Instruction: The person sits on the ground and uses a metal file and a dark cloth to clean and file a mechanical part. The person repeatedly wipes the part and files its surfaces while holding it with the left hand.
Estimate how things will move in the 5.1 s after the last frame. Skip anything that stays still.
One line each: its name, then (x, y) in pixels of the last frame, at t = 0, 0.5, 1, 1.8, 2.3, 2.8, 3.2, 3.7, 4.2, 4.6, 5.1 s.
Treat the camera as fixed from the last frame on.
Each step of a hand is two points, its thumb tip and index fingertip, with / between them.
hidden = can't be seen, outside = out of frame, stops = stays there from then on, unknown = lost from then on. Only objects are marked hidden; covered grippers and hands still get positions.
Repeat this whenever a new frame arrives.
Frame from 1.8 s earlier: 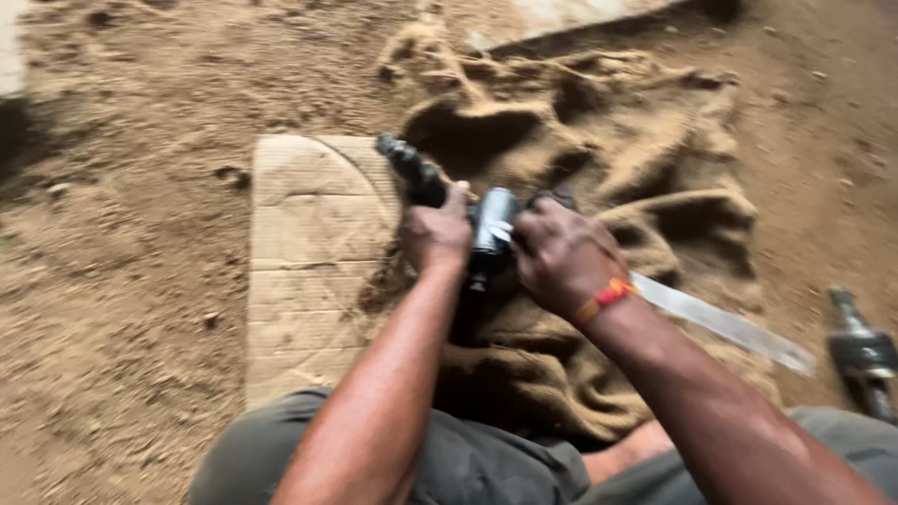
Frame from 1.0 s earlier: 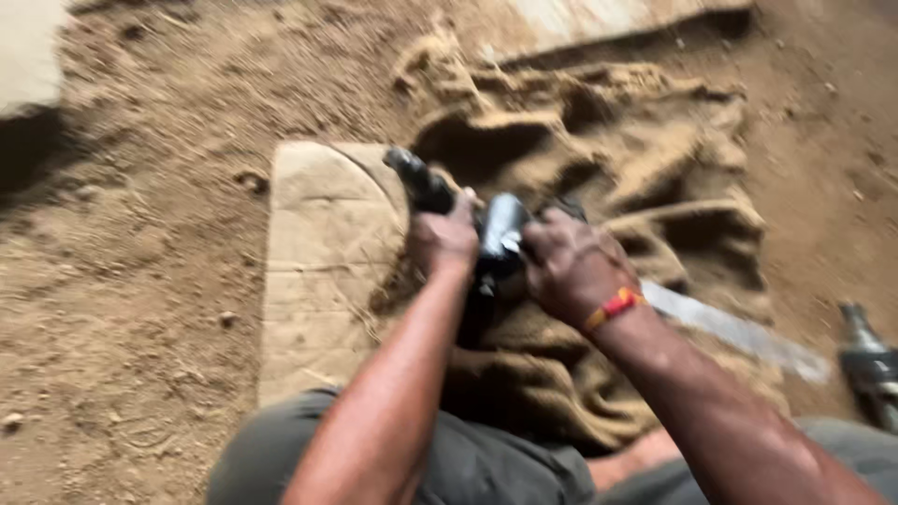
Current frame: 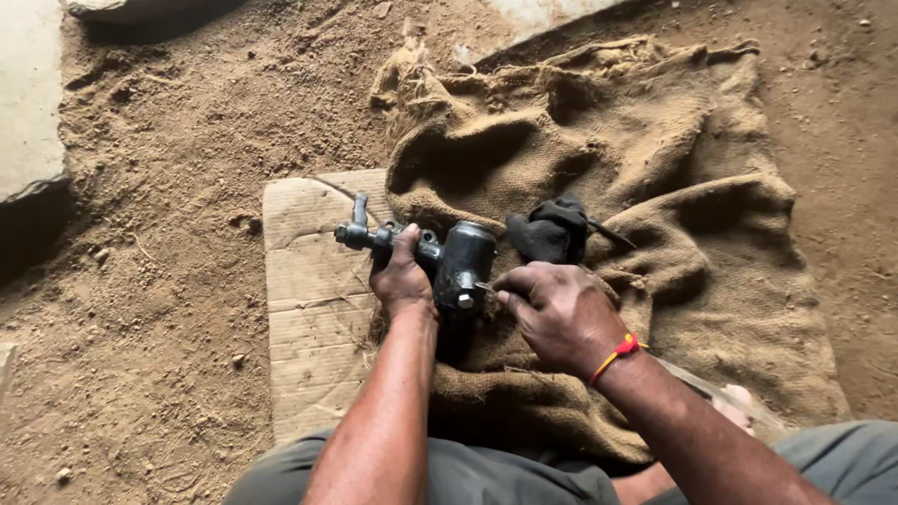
black metal mechanical part: (449, 261) (446, 257) (446, 259) (445, 258) (445, 255) (443, 252) (439, 254) (441, 260) (431, 258) (465, 277) (442, 257)
flat metal file blade: (651, 361) (480, 277) hidden hidden (493, 266) (483, 285) (478, 283) (528, 331) (585, 384) (601, 370) (623, 352)
left hand: (410, 226)/(409, 229) (410, 229)/(411, 237) (408, 225)/(413, 235) (408, 227)/(413, 243) (411, 221)/(412, 245) (404, 219)/(409, 233) (400, 220)/(401, 234) (401, 220)/(407, 235) (416, 254)/(380, 262) (484, 260)/(431, 218) (436, 199)/(394, 224)
right hand: (500, 295)/(501, 285) (496, 287)/(497, 280) (502, 292)/(499, 285) (483, 286)/(485, 276) (499, 276)/(495, 264) (491, 295)/(482, 285) (487, 293)/(481, 284) (484, 287)/(480, 277) (530, 266)/(519, 262) (531, 275)/(520, 266) (533, 273)/(518, 261)

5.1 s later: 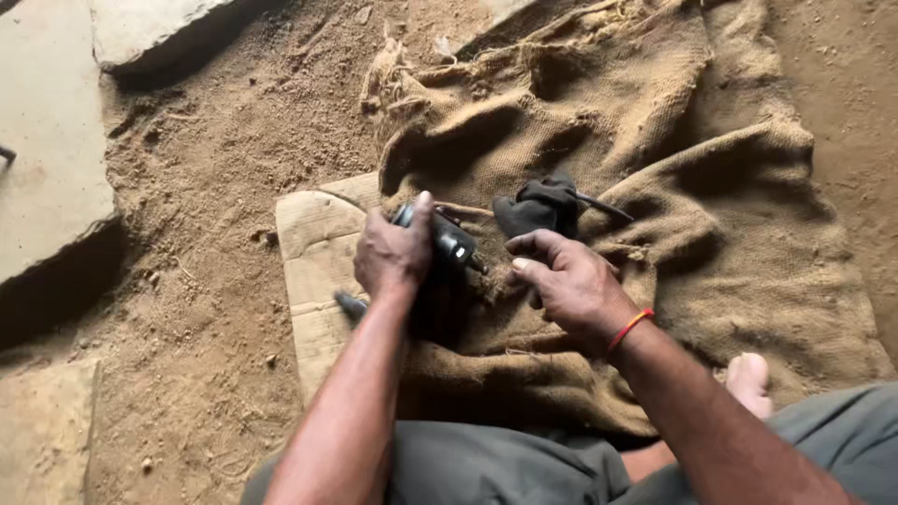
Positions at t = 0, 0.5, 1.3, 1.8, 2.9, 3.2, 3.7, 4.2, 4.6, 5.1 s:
black metal mechanical part: (441, 255) (432, 264) (428, 269) (426, 267) (421, 253) (422, 259) (421, 261) (432, 256) (428, 259) (424, 255)
flat metal file blade: (593, 337) (609, 314) (594, 322) (580, 294) (572, 283) (556, 299) (519, 294) (550, 314) (501, 294) (562, 283)
left hand: (422, 202)/(392, 231) (420, 240)/(385, 227) (384, 220)/(393, 234) (381, 221)/(392, 238) (378, 208)/(388, 222) (378, 209)/(384, 210) (378, 203)/(392, 210) (389, 205)/(399, 218) (378, 201)/(396, 216) (392, 202)/(392, 212)
right hand: (516, 264)/(504, 252) (482, 266)/(487, 251) (476, 275)/(473, 262) (472, 261)/(466, 252) (466, 254)/(458, 239) (452, 265)/(440, 242) (431, 251)/(427, 234) (451, 251)/(442, 239) (428, 244)/(418, 224) (465, 248)/(462, 236)

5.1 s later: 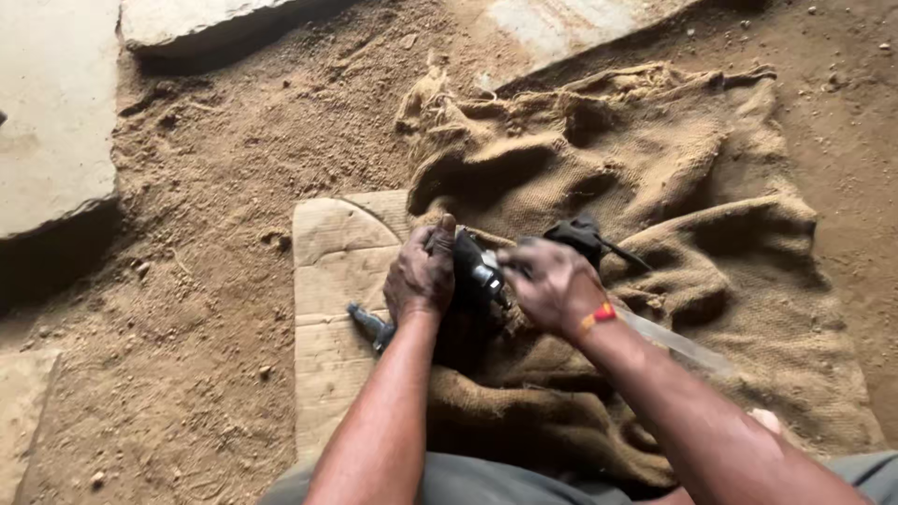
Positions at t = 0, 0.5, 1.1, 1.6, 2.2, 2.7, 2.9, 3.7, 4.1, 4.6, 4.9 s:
flat metal file blade: (622, 317) (628, 350) (642, 339) (637, 320) (621, 315) (593, 292) (711, 305) (696, 317) stops
dark cloth rag: (572, 238) (572, 238) (572, 238) (572, 238) (572, 238) (572, 238) (572, 238) (455, 242) (531, 254) (475, 263) (494, 334)
left hand: (450, 219)/(437, 229) (440, 223)/(438, 238) (444, 231)/(441, 244) (443, 225)/(441, 239) (441, 219)/(437, 226) (438, 213)/(441, 228) (421, 213)/(428, 225) (416, 220)/(416, 224) (419, 220)/(417, 219) (425, 219)/(430, 220) (419, 217)/(424, 217)
right hand: (507, 274)/(504, 262) (530, 300)/(524, 282) (515, 293)/(511, 275) (508, 273)/(498, 261) (505, 283)/(498, 268) (487, 262)/(482, 242) (584, 248)/(587, 226) (464, 250)/(450, 230) (544, 254)/(526, 233) (481, 319)/(472, 309) (503, 381)/(496, 372)

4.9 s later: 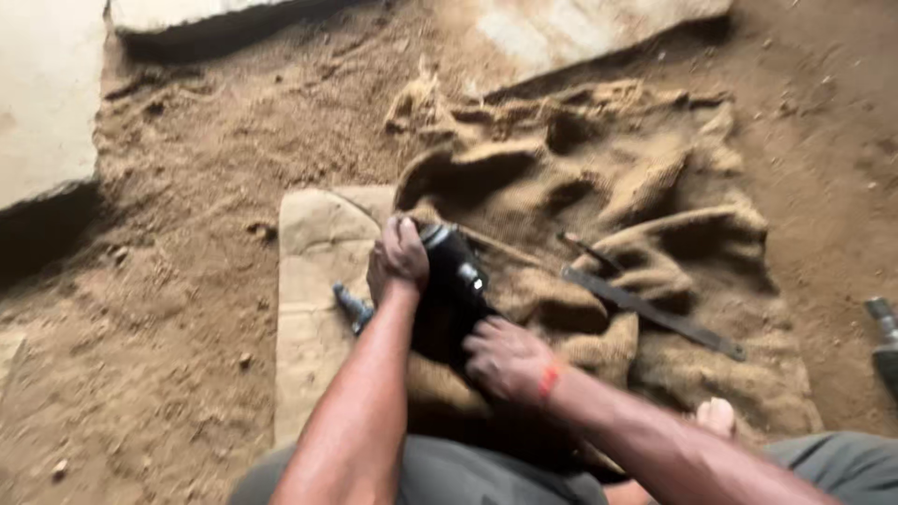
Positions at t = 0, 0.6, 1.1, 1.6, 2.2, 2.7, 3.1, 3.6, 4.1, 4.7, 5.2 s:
black metal mechanical part: (443, 269) (440, 270) (439, 277) (439, 277) (423, 295) (434, 271) (440, 288) (461, 277) (456, 283) (463, 270) (456, 274)
dark cloth rag: (474, 330) (474, 257) (520, 257) (505, 270) (442, 238) (467, 201) (460, 238) (524, 334) (468, 256) (494, 266) (493, 360)
left hand: (407, 213)/(410, 215) (402, 219)/(402, 223) (407, 222)/(414, 222) (411, 227)/(417, 228) (407, 229)/(401, 220) (399, 226)/(399, 203) (422, 207)/(418, 200) (445, 219)/(425, 211) (450, 214)/(442, 216) (449, 213)/(442, 229) (434, 212)/(433, 223)
right hand: (482, 375)/(475, 366) (481, 268)/(465, 250) (536, 266)/(512, 253) (508, 293)/(494, 268) (462, 267)/(444, 248) (481, 241)/(469, 230) (449, 315)/(436, 286) (513, 361)/(501, 352) (474, 285)/(462, 256) (505, 304)/(491, 272) (552, 303)/(563, 303)

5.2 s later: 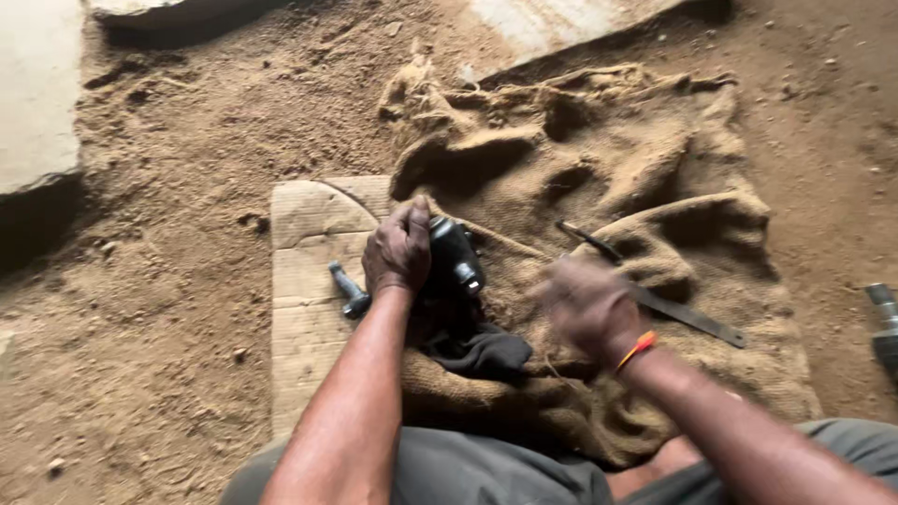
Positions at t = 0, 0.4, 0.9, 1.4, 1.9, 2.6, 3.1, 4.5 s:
flat metal file blade: (657, 304) (640, 292) (582, 284) (582, 254) (580, 219) (583, 215) (585, 211) (644, 277)
left hand: (423, 200)/(421, 211) (406, 194)/(410, 216) (407, 192)/(412, 215) (410, 193)/(413, 212) (409, 191)/(414, 214) (411, 192)/(411, 205) (406, 190)/(410, 212) (403, 193)/(396, 200)
right hand: (542, 292)/(554, 292) (578, 266)/(584, 246) (506, 262)/(513, 258) (500, 263)/(490, 259) (492, 246)/(478, 241) (482, 258)/(480, 254) (504, 244)/(494, 243) (528, 293)/(512, 282)

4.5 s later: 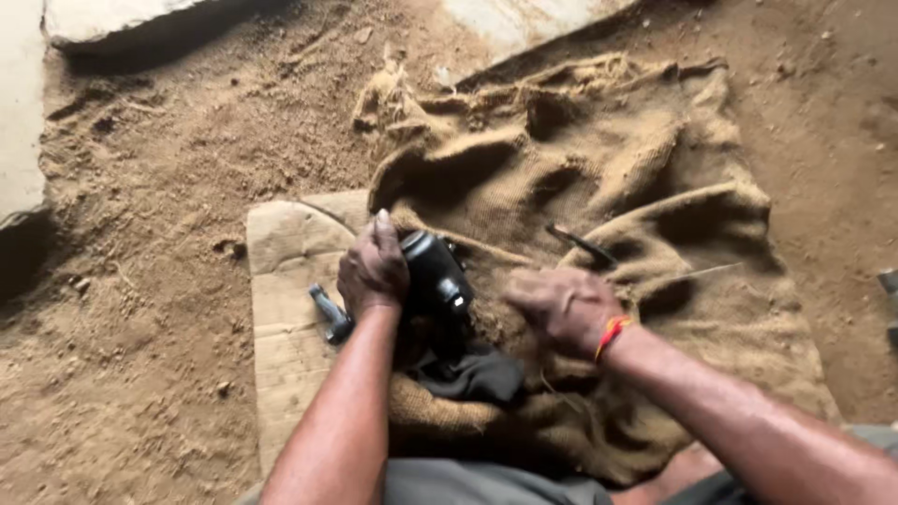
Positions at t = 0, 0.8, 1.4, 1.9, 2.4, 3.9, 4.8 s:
black metal mechanical part: (425, 278) (425, 270) (421, 281) (424, 277) (429, 282) (445, 275) (445, 275)
flat metal file blade: (631, 285) (595, 269) (662, 298) (609, 340) (647, 351) stops
left hand: (385, 209)/(381, 214) (385, 207)/(392, 224) (379, 216)/(386, 230) (385, 212)/(393, 231) (456, 270)/(403, 222) (455, 314)/(427, 290) (487, 324)/(473, 316)
right hand: (521, 301)/(504, 290) (502, 278)/(495, 274) (549, 318)/(543, 305) (532, 340)/(520, 308) (544, 348)/(521, 308) (564, 340)/(548, 300) (500, 354)/(481, 310)

